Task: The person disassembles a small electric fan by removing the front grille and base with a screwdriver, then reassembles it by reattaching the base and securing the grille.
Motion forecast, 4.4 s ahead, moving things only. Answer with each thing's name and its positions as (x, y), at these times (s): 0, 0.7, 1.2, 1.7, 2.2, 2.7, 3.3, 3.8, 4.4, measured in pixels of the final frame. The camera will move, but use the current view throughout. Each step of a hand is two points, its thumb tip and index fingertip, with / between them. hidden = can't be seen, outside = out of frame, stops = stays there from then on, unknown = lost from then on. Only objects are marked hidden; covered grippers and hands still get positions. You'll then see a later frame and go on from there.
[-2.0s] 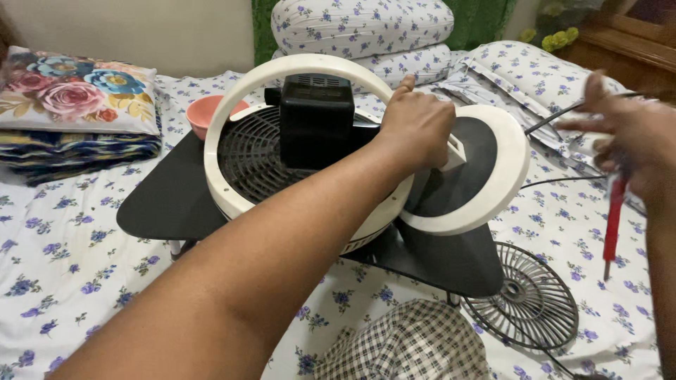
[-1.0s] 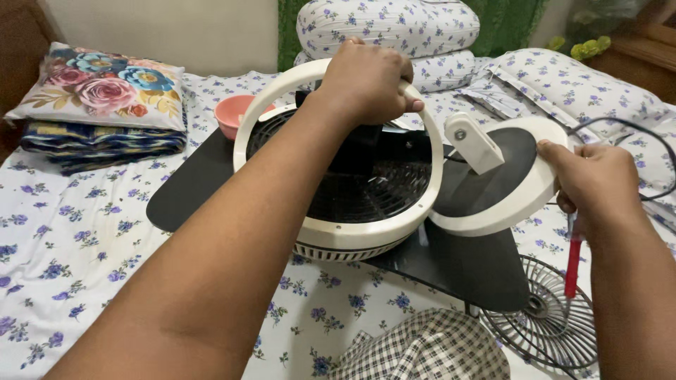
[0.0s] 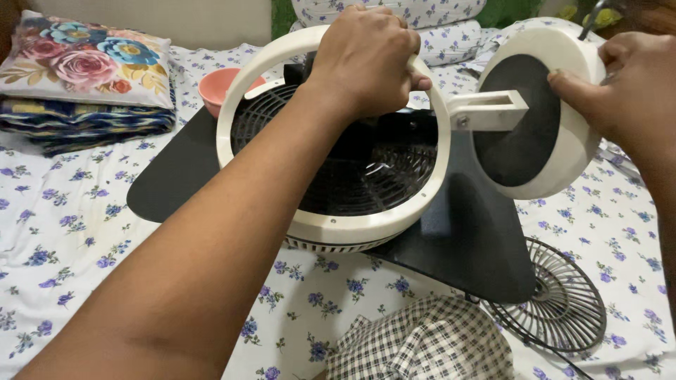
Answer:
white fan head with black motor: (338, 153) (350, 155) (353, 152) (350, 153) (345, 150) (357, 150) (350, 148) (335, 145) (333, 146)
round white and black fan base: (533, 114) (548, 143) (561, 151) (550, 150) (567, 122) (567, 163) (569, 166) (575, 147) (563, 141)
red screwdriver: (609, 224) (586, 225) (588, 231) (574, 231) (642, 184) (609, 245) (586, 243) (593, 229) (616, 215)
left hand: (422, 77)/(391, 69) (445, 88)/(418, 63) (439, 88)/(418, 62) (438, 93)/(418, 65) (427, 84)/(411, 66) (442, 91)/(431, 58) (429, 89)/(427, 53) (422, 144)/(425, 108) (433, 143)/(422, 121)
right hand: (534, 85)/(583, 73) (562, 94)/(563, 110) (590, 105)/(598, 110) (592, 113)/(596, 117) (566, 114)/(575, 91) (560, 125)/(563, 115) (573, 140)/(576, 129) (590, 109)/(596, 93) (578, 102)/(574, 93)

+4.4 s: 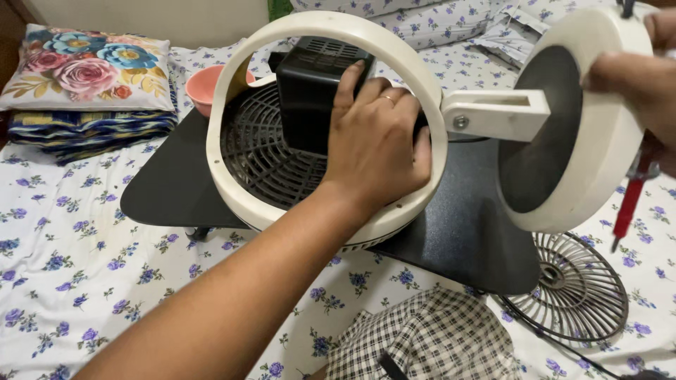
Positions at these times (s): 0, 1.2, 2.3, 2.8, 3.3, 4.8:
white fan head with black motor: (320, 142) (326, 147) (318, 143) (321, 139) (329, 164) (329, 164)
round white and black fan base: (565, 125) (553, 187) (539, 169) (539, 156) (525, 147) (483, 142)
red screwdriver: (630, 203) hidden hidden hidden (571, 265) (578, 225)
pink bowl of small parts: (207, 89) (207, 89) (207, 89) (207, 89) (207, 89) (226, 99)
left hand: (423, 134)/(411, 111) (458, 136)/(459, 131) (466, 159)/(420, 109) (440, 161)/(424, 130) outside (216, 83)/(205, 99)
right hand: (583, 79)/(580, 69) (494, 130)/(496, 120) (480, 123)/(481, 108) (497, 78)/(504, 53) (557, 124)/(556, 121) (501, 55)/(522, 55)

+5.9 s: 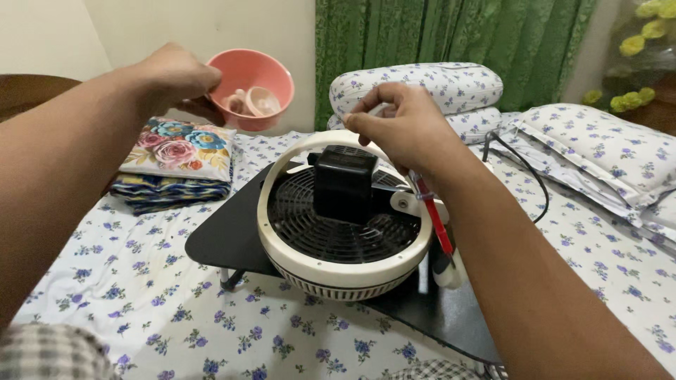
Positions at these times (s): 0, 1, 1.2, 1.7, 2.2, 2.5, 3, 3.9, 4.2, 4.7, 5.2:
white fan head with black motor: (344, 216) (344, 216) (344, 216) (344, 216) (344, 216) (344, 216) (344, 216) (344, 216) (344, 216) (344, 216) (363, 227)
round white and black fan base: (446, 253) (446, 253) (446, 253) (446, 253) (446, 253) (446, 253) (446, 253) (446, 253) (446, 253) (446, 253) (477, 223)
red screwdriver: (436, 224) hidden hidden hidden hidden (509, 199) (500, 189) (457, 257) (510, 286) (522, 319) (550, 327)
pink bowl of small parts: (249, 90) (368, 179) (342, 172) (338, 180) (331, 179) (329, 177) (326, 177) (228, 188) (234, 204) (241, 206) (241, 206)
metal bolt: hidden hidden hidden hidden hidden hidden hidden (391, 122) (472, 143) (490, 185) (536, 191)
left hand: (214, 82)/(211, 88) (335, 160)/(331, 184) (324, 159)/(320, 179) (328, 167)/(326, 186) (323, 164)/(319, 182) (318, 163)/(314, 183) (312, 157)/(310, 182) (203, 183)/(202, 192) (213, 206)/(206, 211) (372, 194)/(351, 128) (404, 205)/(419, 170)
right hand: (350, 124)/(357, 121) (386, 158)/(399, 140) (369, 187)/(375, 166) (368, 191)/(367, 178) (363, 212)/(367, 199) (366, 205)/(363, 200) (356, 196)/(347, 191) (400, 136)/(401, 131) (481, 151)/(490, 149) (490, 200)/(501, 188) (531, 205)/(535, 202)

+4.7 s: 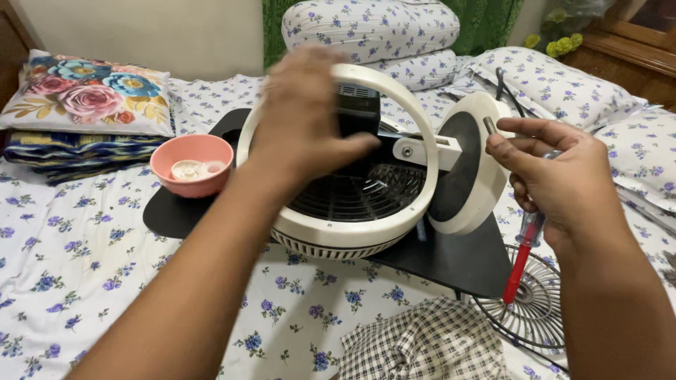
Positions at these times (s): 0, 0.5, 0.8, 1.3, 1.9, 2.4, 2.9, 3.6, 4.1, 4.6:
white fan head with black motor: (343, 177) (353, 180) (373, 164) (389, 162) (407, 114) (423, 147) (424, 141) (413, 146) (397, 149) (379, 144)
round white and black fan base: (467, 165) (475, 168) (474, 191) (469, 196) (413, 194) (314, 156) (320, 157) (328, 150) (300, 144) (290, 135)
red screwdriver: (521, 259) (540, 262) (572, 260) (581, 234) (581, 261) (420, 280) (445, 252) (411, 214) (424, 208) (429, 194)
metal bolt: (490, 126) (531, 131) (578, 122) (538, 130) hidden hidden (403, 147) (397, 114) (408, 114) (399, 99)
left hand: (360, 143)/(335, 62) (387, 154)/(402, 114) (398, 150)/(428, 119) (425, 130)/(436, 81) (335, 176)/(356, 146) (273, 88)/(294, 81) (375, 129)/(354, 112) (333, 146)/(295, 160) (305, 129)/(279, 155) (290, 110)/(273, 140)
right hand: (492, 142)/(499, 130) (527, 146)/(527, 143) (574, 138)/(574, 134) (538, 140)/(534, 143) (496, 185)/(488, 185) (371, 176)/(366, 180) (404, 154)/(405, 158) (408, 114)/(405, 124) (411, 118)/(409, 121) (402, 95)/(400, 113)

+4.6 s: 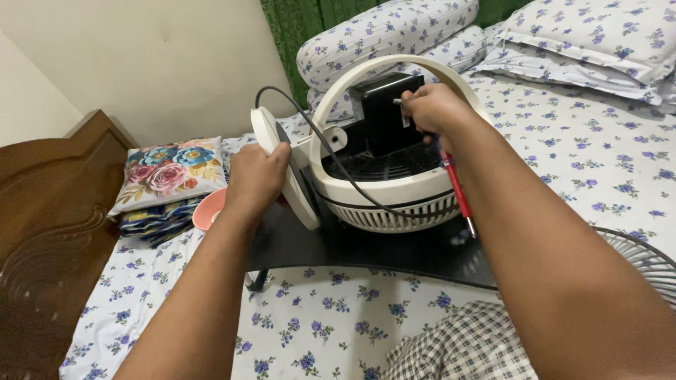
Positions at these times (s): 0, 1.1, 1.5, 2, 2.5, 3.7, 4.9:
white fan head with black motor: (393, 150) (400, 156) (399, 156) (402, 170) (392, 172) (401, 169) (403, 145)
round white and black fan base: (285, 169) (299, 192) (298, 195) (291, 194) (273, 169) (269, 176) (258, 148)
red screwdriver: (456, 188) (532, 274) (495, 274) (484, 194) (471, 106) (494, 88) hidden
left hand: (284, 146)/(281, 175) (348, 119)/(334, 118) (346, 114)/(336, 114) (346, 122)/(314, 70) (284, 178)/(269, 193) (279, 179)/(264, 189) (267, 122)/(261, 131)
right hand: (400, 97)/(404, 115) (483, 156)/(492, 181) (464, 165)/(495, 185) (432, 109)/(443, 78) (348, 124)/(338, 95) (362, 99)/(359, 89) (359, 74)/(364, 66)

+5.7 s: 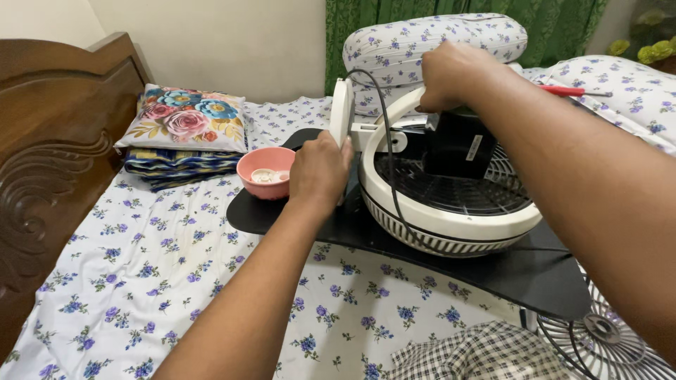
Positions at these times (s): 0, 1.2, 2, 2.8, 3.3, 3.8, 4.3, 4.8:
white fan head with black motor: (449, 174) (459, 170) stops
red screwdriver: (565, 91) hidden hidden hidden hidden hidden hidden (487, 224)
right hand: (426, 109)/(440, 91) (389, 156)/(403, 153) (384, 148)/(412, 150) (396, 132)/(414, 147) (394, 148)/(416, 149) (391, 151)/(411, 154) (391, 146)/(411, 147) (393, 146)/(403, 150)

